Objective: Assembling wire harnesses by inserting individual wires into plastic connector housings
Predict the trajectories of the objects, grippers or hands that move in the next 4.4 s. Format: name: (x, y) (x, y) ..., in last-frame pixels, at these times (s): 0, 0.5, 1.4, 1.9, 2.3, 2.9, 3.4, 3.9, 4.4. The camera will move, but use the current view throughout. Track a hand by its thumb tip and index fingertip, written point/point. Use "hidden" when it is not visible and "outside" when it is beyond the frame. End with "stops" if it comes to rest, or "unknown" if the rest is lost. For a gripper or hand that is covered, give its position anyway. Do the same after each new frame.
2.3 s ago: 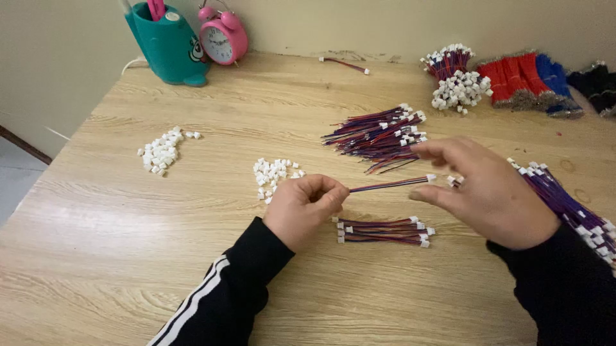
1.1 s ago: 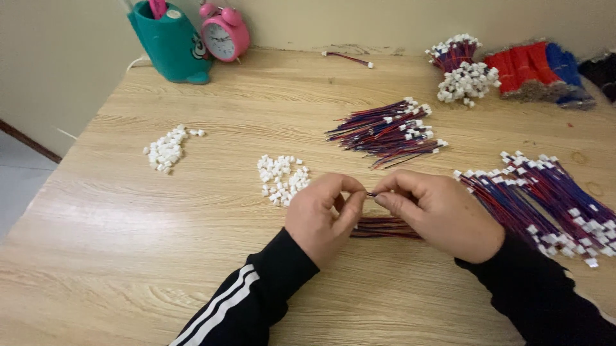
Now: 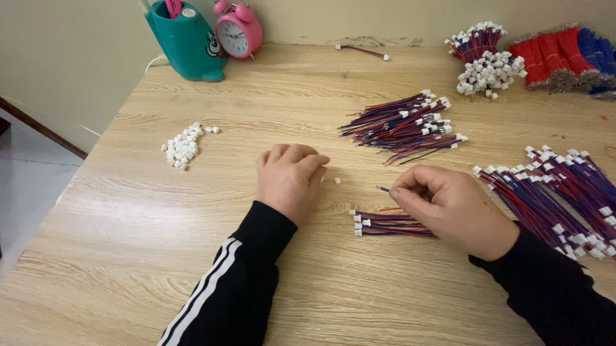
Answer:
small white connector housing: (338, 181) (348, 182) (371, 185) (374, 186) (376, 187) (379, 189) stops
left hand: (324, 167)/(326, 162) (338, 173)/(335, 183) (365, 180)/(371, 180) (367, 182)/(374, 180) (369, 184)/(374, 179) (372, 188)/(376, 182) (374, 189)/(377, 183) stops

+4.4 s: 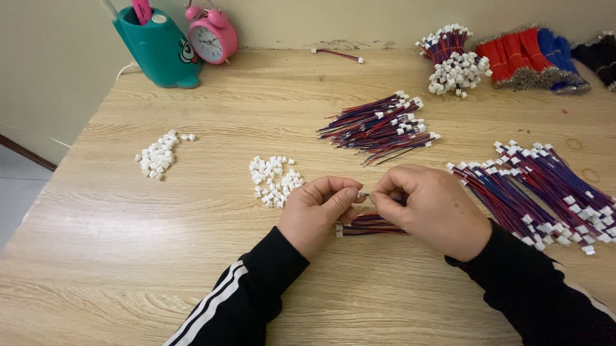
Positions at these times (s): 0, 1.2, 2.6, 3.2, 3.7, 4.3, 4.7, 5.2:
right hand: (378, 198)/(381, 203) (376, 197)/(376, 199) (376, 191)/(371, 196) (376, 191)/(375, 195) (374, 194)/(374, 199) (373, 196)/(374, 201) (371, 197)/(373, 204) (373, 193)/(367, 193)

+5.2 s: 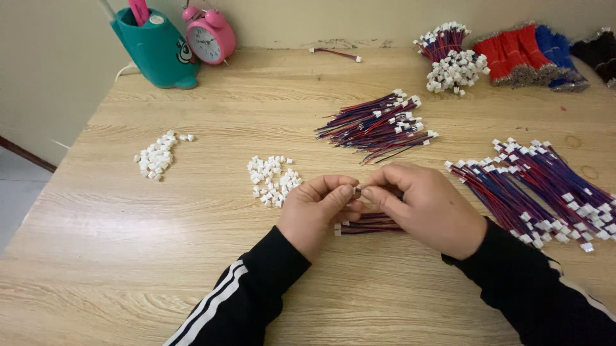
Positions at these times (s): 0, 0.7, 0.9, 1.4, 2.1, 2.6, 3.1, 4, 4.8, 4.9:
red, blue and black wire harness: (364, 192) (357, 191) (357, 192) (360, 192) (361, 192) (367, 186) (381, 208) (360, 224) stops
red, blue and black wire harness: (400, 147) (400, 147) (400, 147) hidden hidden hidden (400, 147) (400, 140) (369, 192) (379, 181)
left hand: (349, 189)/(354, 183) (343, 187)/(348, 183) (346, 189)/(351, 184) (346, 190)/(352, 185) (348, 192)/(353, 186) (353, 190)/(355, 186) (361, 203)/(359, 198) (369, 207)/(370, 195) (359, 197)/(365, 201) (347, 190)/(350, 195)
right hand: (370, 193)/(365, 192) (363, 198)/(357, 194) (367, 196)/(367, 193) (370, 186)/(376, 198) (370, 181)/(374, 195) (371, 190)/(375, 191) (439, 133)/(434, 130) (430, 137)/(426, 127) (383, 199)/(378, 189) (403, 181)/(397, 174)

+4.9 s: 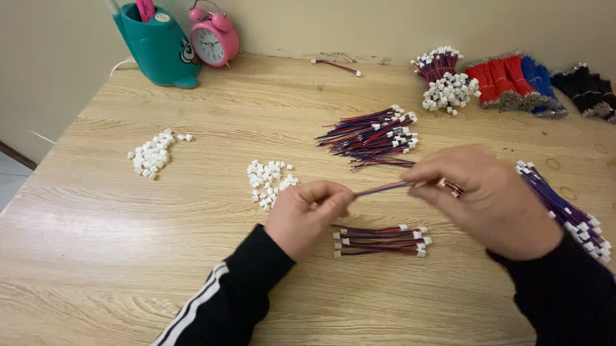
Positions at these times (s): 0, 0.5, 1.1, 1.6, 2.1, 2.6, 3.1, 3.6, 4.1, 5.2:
red, blue and black wire harness: (382, 188) (364, 201) (370, 197) (367, 202) (370, 195) (370, 196) (370, 200) (370, 200) (370, 202) (371, 207)
small white connector housing: hidden hidden hidden hidden hidden hidden (346, 187) (349, 195) (354, 198) (360, 205)
left hand: (349, 197)/(351, 202) (355, 203)/(356, 210) (355, 198)/(354, 202) (353, 201)/(351, 202) (284, 153)/(282, 148) (291, 166)/(287, 164) (339, 183)/(347, 175) (343, 191)/(348, 191) (348, 194)/(353, 193) (354, 202)/(358, 198)
right hand: (407, 189)/(402, 182) (365, 204)/(372, 203) (372, 199)/(376, 205) (373, 203)/(366, 205) (371, 193)/(375, 205) (372, 195)/(374, 205) (373, 200)/(375, 212) (374, 200)/(378, 211) (374, 202)/(379, 212) (374, 210)/(383, 219)

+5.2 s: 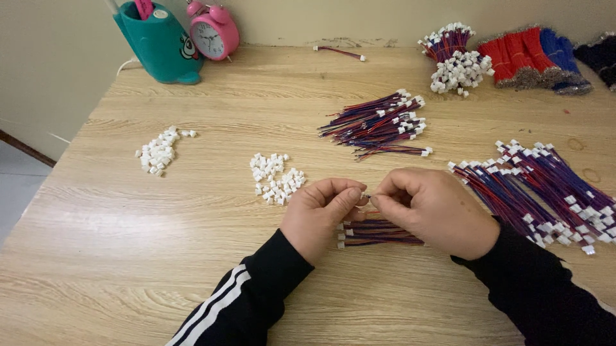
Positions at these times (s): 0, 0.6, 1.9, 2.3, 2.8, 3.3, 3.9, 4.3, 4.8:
right hand: (377, 200)/(387, 209) (377, 201)/(378, 204) (379, 201)/(379, 201) (379, 200)/(380, 203) (382, 194)/(381, 196) (377, 191)/(373, 198) stops

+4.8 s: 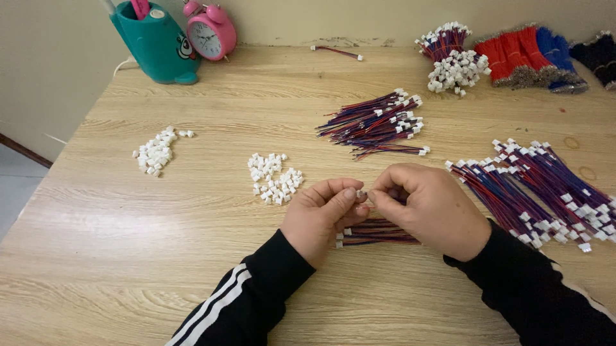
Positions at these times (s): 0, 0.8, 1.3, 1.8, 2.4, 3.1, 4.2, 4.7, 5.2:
red, blue and black wire harness: (370, 195) (362, 194) (361, 191) (364, 190) (361, 192) (379, 212) stops
small white connector housing: (359, 193) (357, 193) (349, 188) (352, 190) (353, 190) (341, 217) stops
red, blue and black wire harness: (391, 149) (391, 149) (391, 149) (391, 149) (391, 149) (391, 150) (371, 195) (371, 203) (379, 184)
left hand: (353, 190)/(358, 185) (355, 191)/(359, 187) (344, 186)/(350, 181) (347, 189)/(352, 184) (352, 189)/(354, 187) (347, 196)/(349, 191) (361, 199)/(366, 200) (370, 208)/(378, 206) (338, 194)/(342, 195)
right hand: (373, 194)/(373, 196) (366, 195)/(366, 197) (365, 198)/(369, 201) (375, 194)/(377, 197) (365, 193)/(367, 196) (413, 158)/(414, 149) (375, 203)/(372, 179) (377, 210)/(366, 186) (406, 191)/(397, 154)

